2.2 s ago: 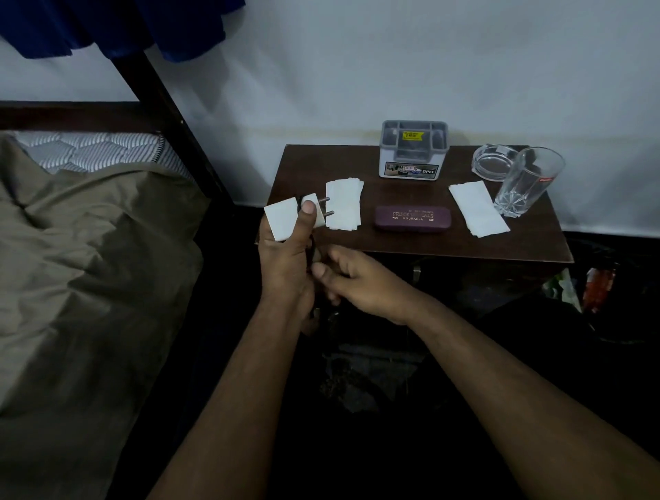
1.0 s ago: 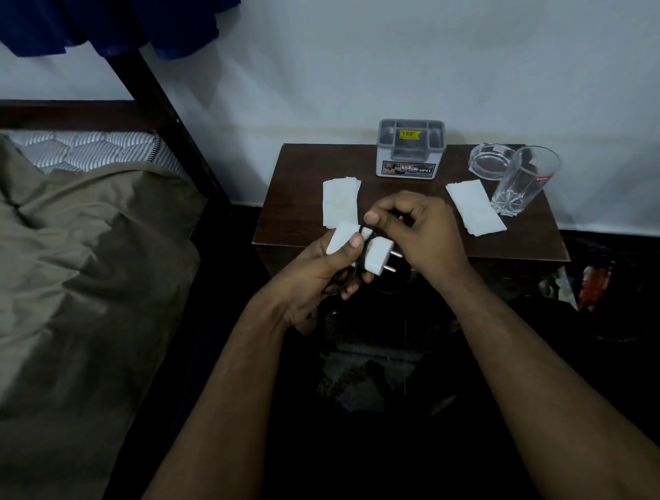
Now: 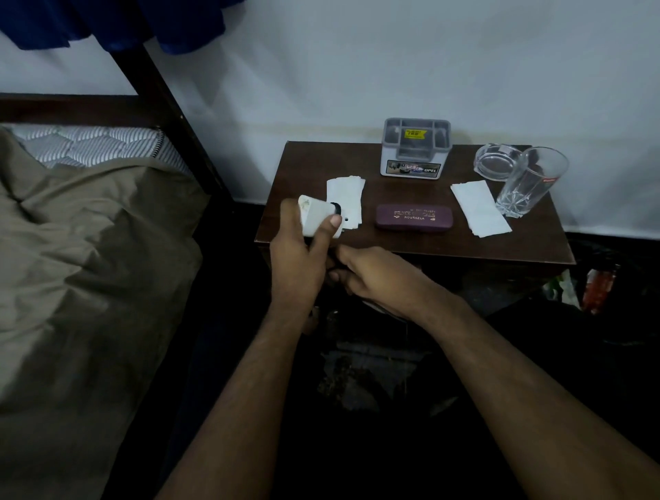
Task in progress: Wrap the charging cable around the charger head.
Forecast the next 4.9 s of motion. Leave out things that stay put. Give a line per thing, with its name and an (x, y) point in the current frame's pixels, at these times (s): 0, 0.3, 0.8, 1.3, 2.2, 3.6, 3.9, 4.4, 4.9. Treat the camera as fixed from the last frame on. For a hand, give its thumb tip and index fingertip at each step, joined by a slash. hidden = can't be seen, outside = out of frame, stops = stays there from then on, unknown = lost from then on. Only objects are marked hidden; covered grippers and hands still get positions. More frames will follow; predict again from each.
white charger head: (319, 216) (327, 215) (345, 239) (355, 268) (300, 224) (331, 253) (348, 262) (350, 261) (307, 226)
black charging cable: (336, 213) (342, 221) (354, 252) (374, 272) (339, 234) (342, 251) (354, 252) (352, 267) (321, 236)
left hand: (334, 217)/(315, 215) (339, 221)/(323, 207) (351, 248)/(347, 225) (381, 296)/(354, 262) (320, 231)/(291, 217) (351, 241)/(344, 244) (363, 257)/(359, 260) (365, 256)/(369, 257) (318, 205)/(317, 218)
right hand: (331, 275)/(334, 268) (340, 267)/(344, 268) (366, 258)/(364, 261) (371, 251)/(368, 253) (382, 272)/(383, 268) (356, 223)/(354, 215) (364, 226)/(364, 209) (365, 228)/(371, 247) (335, 272)/(336, 254)

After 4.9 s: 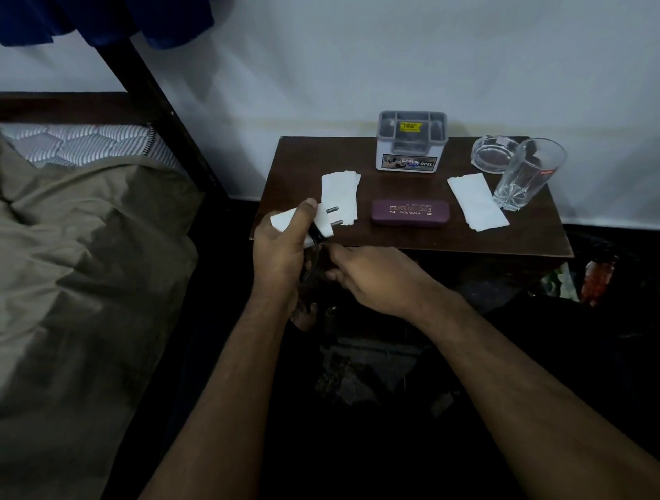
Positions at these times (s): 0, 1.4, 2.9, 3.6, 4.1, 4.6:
white charger head: (300, 224) (322, 241) (300, 221) (333, 242) (357, 268) (320, 225)
black charging cable: (315, 233) (338, 260) (315, 241) (342, 266) (366, 267) (324, 242)
left hand: (310, 202)/(310, 215) (349, 236)/(317, 235) (324, 210)/(294, 215) (352, 235)/(340, 238) (390, 277)/(369, 261) (328, 204)/(318, 210)
right hand: (329, 270)/(330, 251) (354, 245)/(357, 240) (331, 271)/(336, 268) (341, 251)/(357, 244) (359, 237)/(363, 240) (341, 253)/(341, 254)

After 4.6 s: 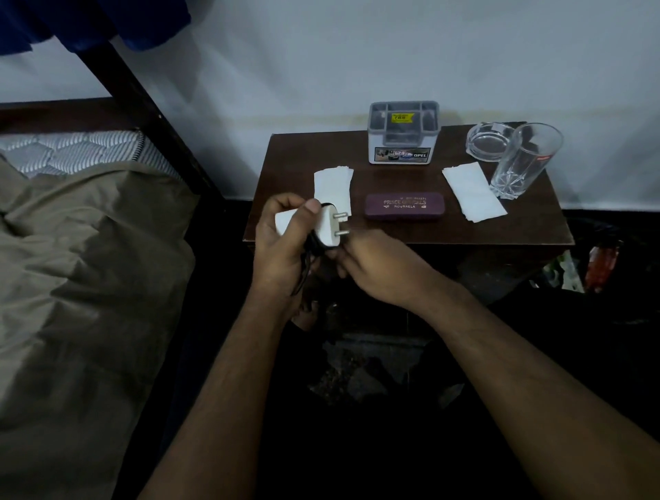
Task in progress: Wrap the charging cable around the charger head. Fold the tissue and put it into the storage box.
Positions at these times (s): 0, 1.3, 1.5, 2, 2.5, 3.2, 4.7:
white charger head: (307, 225) (298, 224) (307, 220) (295, 171) (296, 145) stops
black charging cable: (312, 242) (311, 227) (314, 216) (303, 171) (303, 145) stops
left hand: (314, 203)/(306, 209) (305, 200)/(285, 216) (296, 197)/(298, 212) (280, 165)/(293, 169) (291, 143)/(289, 146) (290, 146)/(282, 134) (323, 181)/(313, 180)
right hand: (332, 252)/(331, 253) (305, 236)/(306, 207) (309, 222)/(312, 195) (300, 172)/(303, 152) (306, 146)/(306, 133) (314, 146)/(312, 137) (346, 178)/(356, 170)

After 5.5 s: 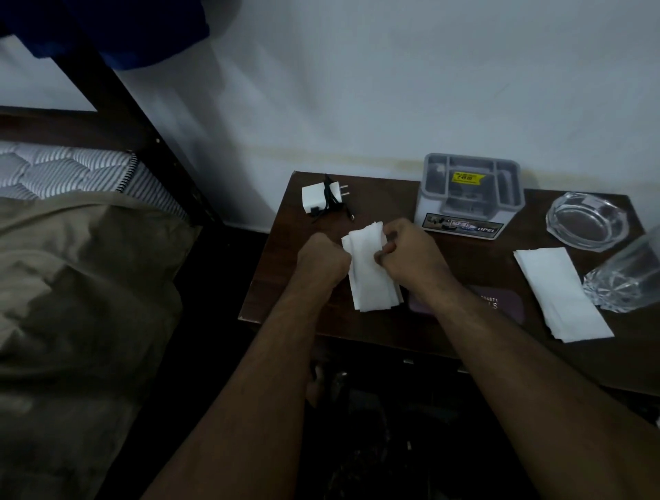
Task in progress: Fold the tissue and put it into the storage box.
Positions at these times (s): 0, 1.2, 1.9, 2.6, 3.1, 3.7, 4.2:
stack of white tissues: (370, 266) (367, 266) (366, 255) (363, 271) (364, 275) (371, 256) (442, 195)
left hand: (344, 256)/(334, 250) (364, 253)/(355, 252) (357, 244)/(351, 245) (348, 260)/(335, 258) (352, 253)/(328, 248) (366, 237)/(341, 234) (408, 191)/(393, 177)
right hand: (377, 253)/(384, 229) (371, 238)/(388, 213) (363, 232)/(369, 224) (356, 260)/(370, 237) (358, 263)/(379, 245) (367, 241)/(380, 228) (438, 204)/(446, 183)

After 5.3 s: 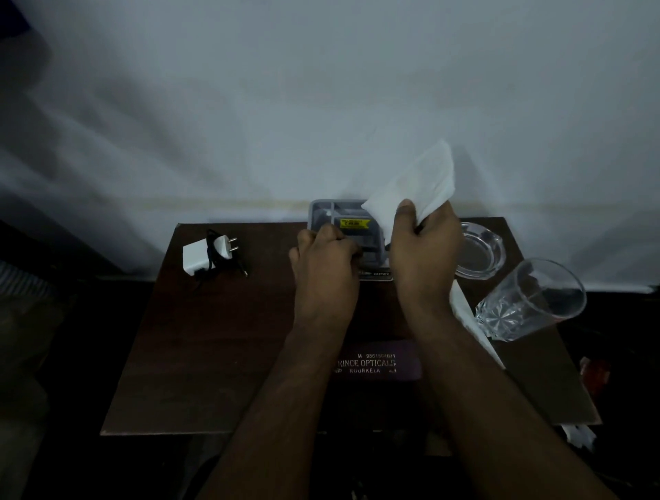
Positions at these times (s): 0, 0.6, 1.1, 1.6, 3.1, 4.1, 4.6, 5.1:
stack of white tissues: (412, 193) (419, 203) (411, 213) (402, 237) (402, 237) (402, 237) (402, 237) hidden
stack of white tissues: (469, 319) (469, 319) (469, 319) (423, 303) (398, 275) (427, 188) (412, 197) (391, 213)
left hand: (352, 254)/(357, 246) (353, 244)/(353, 240) (352, 246)/(351, 241) (374, 262)/(375, 259) (383, 261)/(380, 258) (360, 248)/(364, 228) (385, 255)/(380, 228) (374, 268)/(376, 230)
right hand: (411, 199)/(413, 193) (412, 211)/(422, 197) (392, 228)/(428, 211) (432, 314)/(413, 296) (446, 246)/(427, 251) (429, 191)/(442, 189) (414, 207)/(420, 203) (394, 227)/(403, 208)

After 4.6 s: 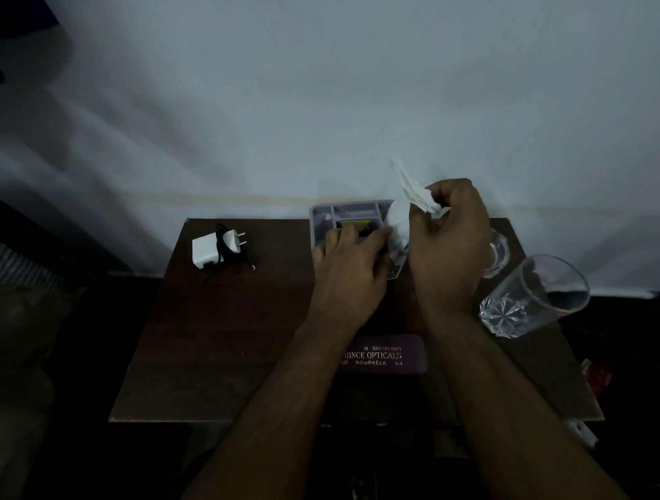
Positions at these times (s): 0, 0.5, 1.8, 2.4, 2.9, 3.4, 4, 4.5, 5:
stack of white tissues: (418, 196) (398, 211) (425, 204) (434, 196) (419, 197) (404, 202) (406, 213) stops
left hand: (393, 249)/(388, 223) (381, 263)/(384, 225) (388, 245)/(385, 216) (384, 242)/(381, 212) (385, 244)/(388, 225) (386, 242)/(377, 210) (384, 241)/(376, 219) (397, 243)/(388, 219) (399, 251)/(399, 230)
right hand: (422, 202)/(428, 197) (402, 222)/(411, 203) (407, 208)/(409, 223) (428, 204)/(438, 208) (412, 204)/(420, 224) (395, 202)/(407, 212) (406, 213)/(414, 213) (463, 211)/(448, 241) (440, 211)/(429, 218)

